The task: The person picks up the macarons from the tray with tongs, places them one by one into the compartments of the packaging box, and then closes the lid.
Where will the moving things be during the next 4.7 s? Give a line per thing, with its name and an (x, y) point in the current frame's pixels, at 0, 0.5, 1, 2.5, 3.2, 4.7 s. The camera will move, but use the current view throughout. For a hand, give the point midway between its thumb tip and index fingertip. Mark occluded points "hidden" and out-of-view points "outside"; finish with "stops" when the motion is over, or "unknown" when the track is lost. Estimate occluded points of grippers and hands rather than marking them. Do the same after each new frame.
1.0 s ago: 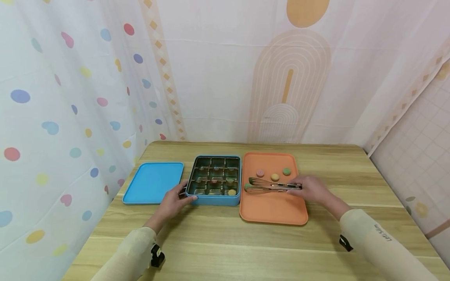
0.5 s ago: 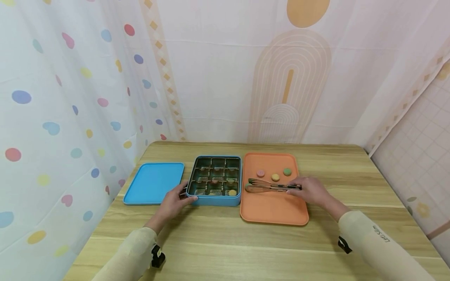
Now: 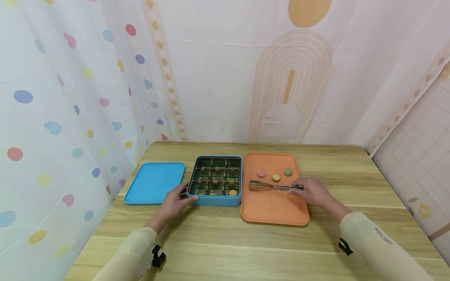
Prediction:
metal tongs: (276, 187) (278, 182) (263, 170) (244, 161) (284, 169) (300, 180)
green macaron: (254, 185) (256, 179) (242, 166) (202, 181) stops
right hand: (278, 189) (280, 184) (266, 176) (245, 169) (286, 174) (302, 186)

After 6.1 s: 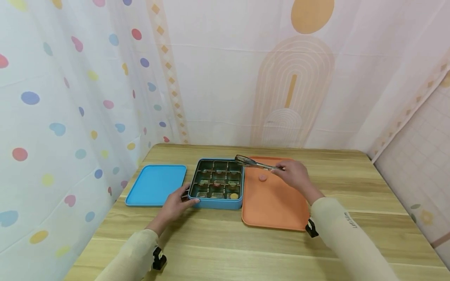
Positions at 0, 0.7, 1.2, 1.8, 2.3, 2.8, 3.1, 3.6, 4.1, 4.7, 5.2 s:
metal tongs: (259, 165) (264, 164) (285, 167) (304, 174) (315, 182) (312, 181) (312, 182) (296, 171) (262, 164) (241, 163) (247, 162)
yellow macaron: (240, 160) (235, 172) stops
green macaron: (290, 177) (290, 177) (290, 177) (290, 177) (290, 177) (291, 176) (292, 176) (277, 166) (243, 159) (222, 160) (220, 172)
right hand: (261, 171) (264, 169) (286, 173) (304, 180) (314, 187) (313, 187) (313, 187) (298, 176) (265, 172) (242, 169) (249, 166)

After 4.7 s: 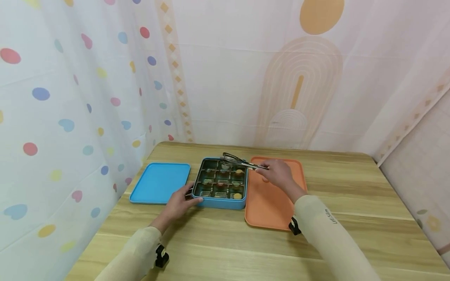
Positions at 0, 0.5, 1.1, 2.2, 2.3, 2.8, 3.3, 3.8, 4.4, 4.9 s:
metal tongs: (245, 163) (251, 162) (274, 166) (291, 182) (291, 182) (289, 180) (290, 180) (278, 169) (246, 163) (230, 162)
green macaron: (226, 159) (223, 172) stops
pink macaron: (266, 179) (266, 179) (266, 179) (266, 179) (266, 179) (269, 177) (271, 176) (259, 165) (228, 157) (213, 157)
right hand: (246, 169) (253, 167) (276, 173) (290, 186) (290, 186) (291, 186) (291, 185) (280, 176) (248, 168) (232, 169)

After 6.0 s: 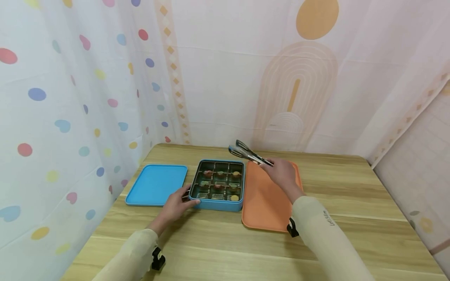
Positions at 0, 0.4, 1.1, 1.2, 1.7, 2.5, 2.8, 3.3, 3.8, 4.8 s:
metal tongs: (252, 156) (271, 151) (331, 168) (335, 172) (344, 191) (343, 195) (343, 194) (342, 195) (340, 200) (340, 200)
left hand: (187, 190) (187, 190) (188, 190) (188, 190) (188, 190) (188, 190) (188, 190) (187, 189) (183, 188) (141, 175)
right hand: (250, 164) (267, 161) (320, 178) (323, 183) (332, 201) (331, 206) (330, 207) (332, 200) (326, 188) (223, 175)

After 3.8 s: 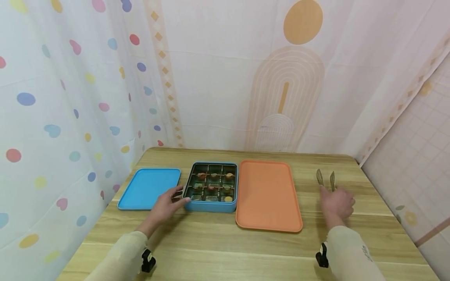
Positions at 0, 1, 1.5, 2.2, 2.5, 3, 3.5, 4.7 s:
blue square lid: (150, 189) (150, 189) (150, 189) (150, 189) (150, 189) (150, 189) (150, 188) (149, 175)
left hand: (176, 190) (134, 179) (116, 184) (114, 188) (114, 190) (115, 194) (114, 196) (108, 179)
right hand: (317, 186) (216, 177) (175, 199) (172, 205) (173, 204) (174, 204) (175, 204) (182, 191)

